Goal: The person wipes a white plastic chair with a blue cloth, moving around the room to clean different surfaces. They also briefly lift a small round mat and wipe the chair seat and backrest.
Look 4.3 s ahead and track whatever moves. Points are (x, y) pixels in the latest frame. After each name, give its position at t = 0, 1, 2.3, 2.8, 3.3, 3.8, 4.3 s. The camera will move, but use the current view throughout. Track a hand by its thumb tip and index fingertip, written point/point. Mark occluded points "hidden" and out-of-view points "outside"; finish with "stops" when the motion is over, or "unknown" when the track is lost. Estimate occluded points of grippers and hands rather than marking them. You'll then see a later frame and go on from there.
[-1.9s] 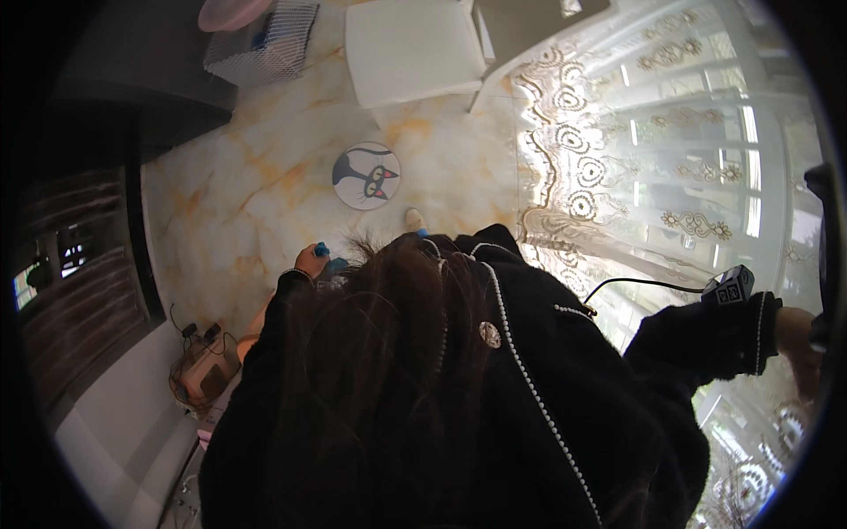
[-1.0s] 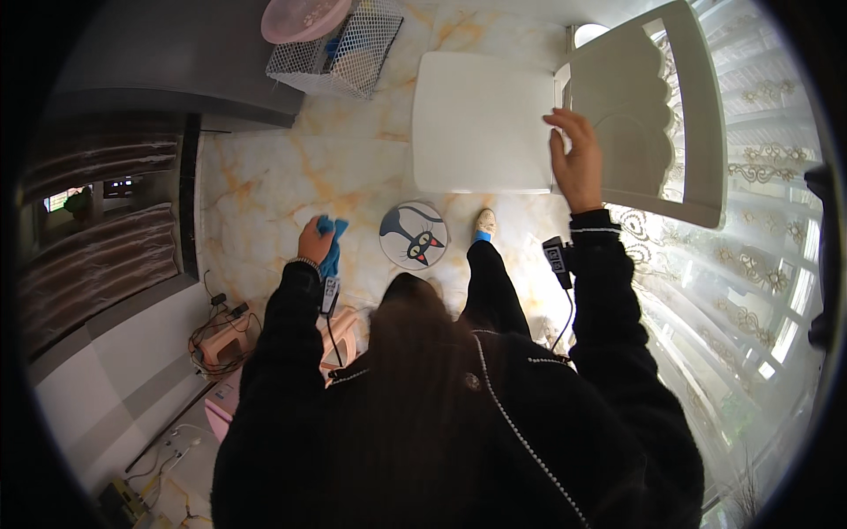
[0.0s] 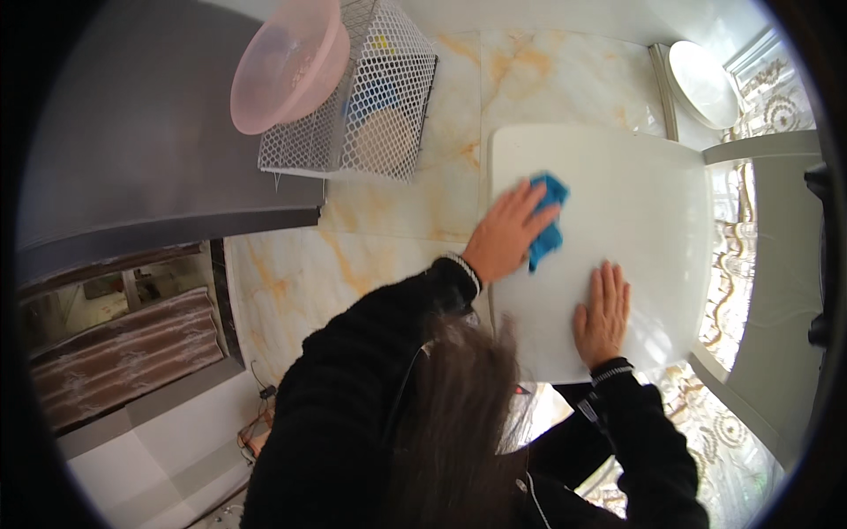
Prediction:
blue cloth: (544, 216) (499, 175) (536, 330) (545, 330) (547, 195) (549, 148) (580, 261)
left hand: (527, 235)/(554, 205) (504, 180)/(517, 163) (520, 330)/(548, 322) (534, 332)/(560, 313) (539, 210)/(564, 191) (539, 165)/(559, 140) (553, 262)/(587, 256)
right hand: (587, 306)/(599, 270) (566, 311)/(576, 281) (531, 342)/(558, 320) (537, 345)/(566, 322) (536, 346)/(564, 323) (541, 348)/(567, 323) (545, 348)/(567, 326)

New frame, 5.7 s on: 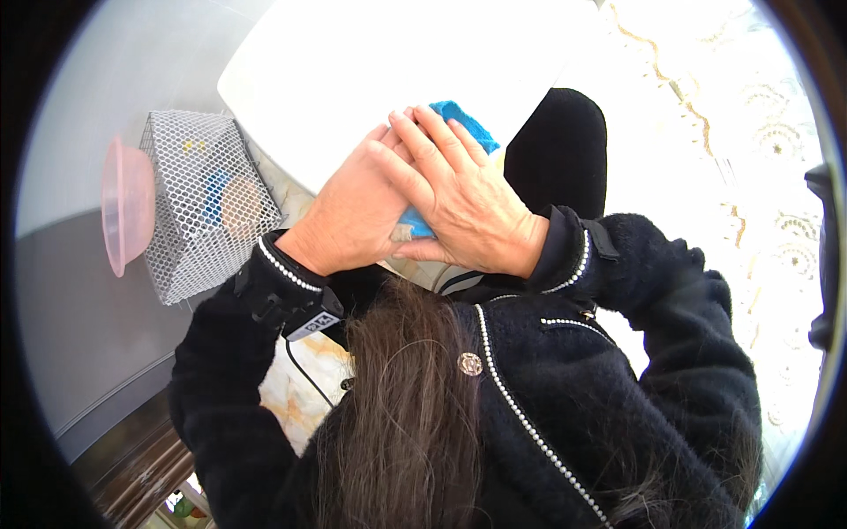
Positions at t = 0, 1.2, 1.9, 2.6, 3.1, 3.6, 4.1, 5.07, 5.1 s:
blue cloth: (453, 139) (502, 118) (442, 110) (406, 96) (416, 84) outside (356, 33) (299, 10) (288, 15)
left hand: (448, 223)/(442, 139) (505, 133)/(523, 63) (256, 48)/(248, 45) (225, 102)/(221, 99) (226, 184)/(208, 170) (261, 175)/(243, 143) (309, 100)/(298, 40) (275, 32)/outside (264, 35)/(285, 3)
right hand: (404, 243)/(387, 135) (479, 149)/(525, 45) (432, 145)/(436, 89) (430, 127)/(390, 99) (430, 105)/(439, 47) outside (345, 68)/(337, 19) (325, 8)/(320, 3) (312, 10)/(308, 7)

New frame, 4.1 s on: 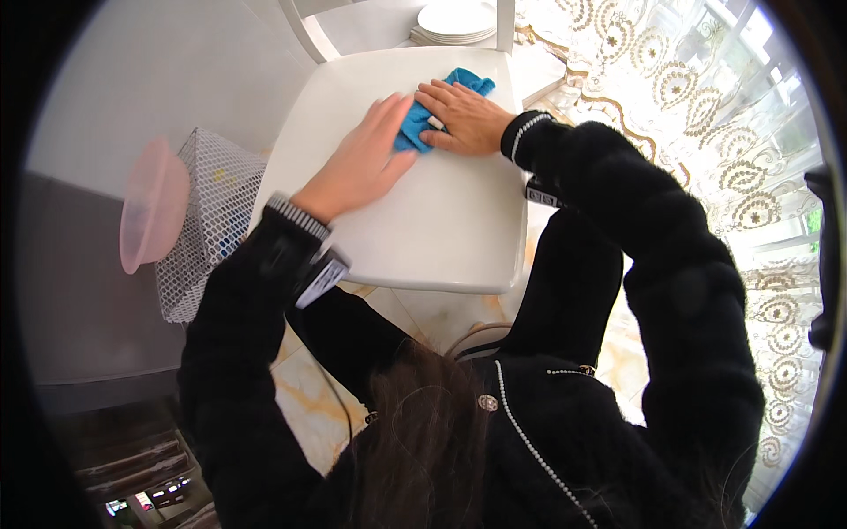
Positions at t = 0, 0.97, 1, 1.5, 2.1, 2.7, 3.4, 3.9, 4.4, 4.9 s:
blue cloth: (437, 108) (381, 73) (370, 74) (305, 100) (356, 169) (494, 57) (521, 195) (511, 124) (534, 124) (491, 241)
left hand: (403, 155)/(405, 101) (357, 85)/(381, 62) (345, 86)/(369, 62) (287, 119)/(296, 99) (338, 200)/(348, 172) (457, 59)/(473, 53) (498, 199)/(544, 176) (506, 123)/(535, 107) (535, 119)/(553, 109) (481, 279)/(506, 248)
right hand: (425, 136)/(422, 92) (404, 77)/(398, 72) (391, 76)/(386, 72) (313, 105)/(301, 99) (380, 203)/(380, 191) (479, 68)/(479, 48) (524, 231)/(551, 183) (515, 142)/(524, 124) (536, 132)/(528, 131) (507, 292)/(518, 258)

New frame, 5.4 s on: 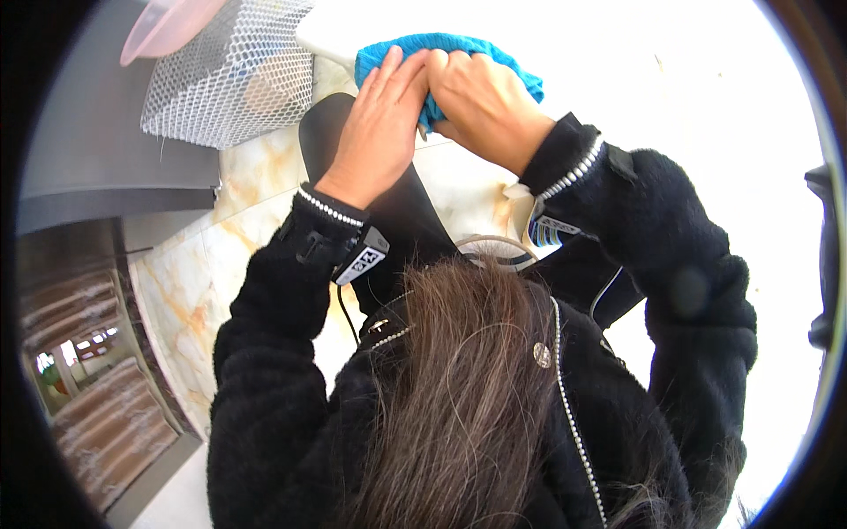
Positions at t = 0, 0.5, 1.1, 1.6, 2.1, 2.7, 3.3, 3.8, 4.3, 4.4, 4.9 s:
blue cloth: (443, 66) (325, 23) (525, 108) (455, 21) (585, 106) (616, 95) (645, 23) (653, 52) (671, 64) (668, 49) (665, 27)
left hand: (409, 107)/(431, 65) (319, 61)/(311, 29) (502, 164)/(513, 125) (422, 44)/(448, 19) (539, 153)/(569, 115) (588, 145)/(607, 111) (657, 35)/(657, 29) (659, 67)/(670, 62) (663, 82)/(677, 77) (665, 64)/(675, 58) (670, 46)/(666, 39)
right hand: (450, 104)/(453, 88) (328, 62)/(326, 42) (537, 189)/(536, 126) (473, 61)/(481, 50) (563, 161)/(580, 133) (611, 147)/(626, 118) (651, 27)/(646, 19) (646, 76)/(644, 77) (667, 78)/(658, 68) (679, 56)/(655, 42) (695, 35)/(656, 24)

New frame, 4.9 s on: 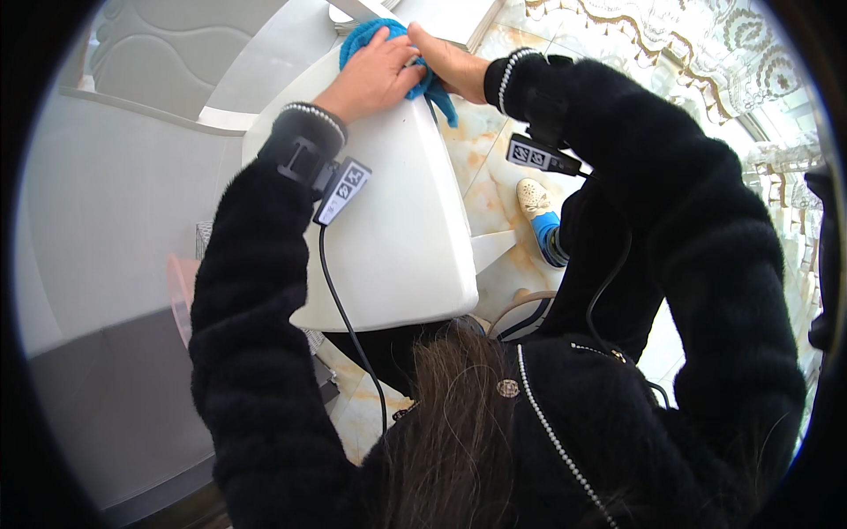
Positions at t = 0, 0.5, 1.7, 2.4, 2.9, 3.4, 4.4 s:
blue cloth: (394, 61) (403, 122) (307, 102) (285, 126) (309, 224) (263, 233) (265, 255)
left hand: (420, 71)/(419, 55) (389, 175)/(382, 134) (308, 111)/(307, 96) (310, 128)/(301, 106) (347, 267)/(324, 229) (296, 253)/(272, 234) (275, 285)/(274, 266)
right hand: (402, 32)/(397, 57) (418, 166)/(407, 125) (330, 109)/(326, 88) (316, 134)/(307, 110) (363, 267)/(337, 228) (291, 266)/(285, 241) (281, 281)/(268, 258)

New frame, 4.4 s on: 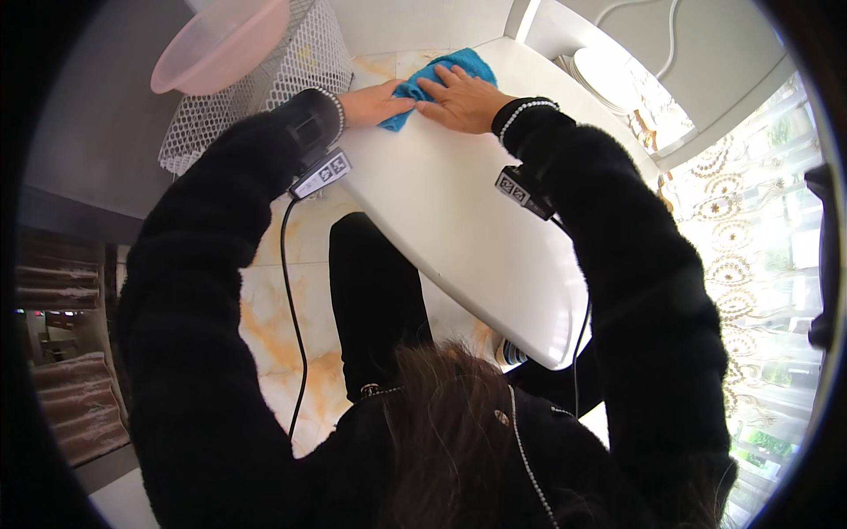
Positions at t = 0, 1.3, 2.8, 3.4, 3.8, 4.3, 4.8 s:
blue cloth: (434, 82) (442, 190) (517, 252) (625, 267) (654, 234) (658, 165) (644, 252)
left hand: (408, 110)/(410, 94) (423, 214)/(434, 180) (496, 285)/(518, 257) (597, 331)/(623, 307) (615, 316)/(638, 281) (610, 290)/(629, 267) (604, 293)/(627, 272)
right hand: (411, 115)/(417, 83) (457, 295)/(457, 246) (509, 319)/(540, 261) (587, 315)/(627, 282) (649, 252)/(664, 237) (668, 169)/(665, 163) (658, 265)/(653, 244)

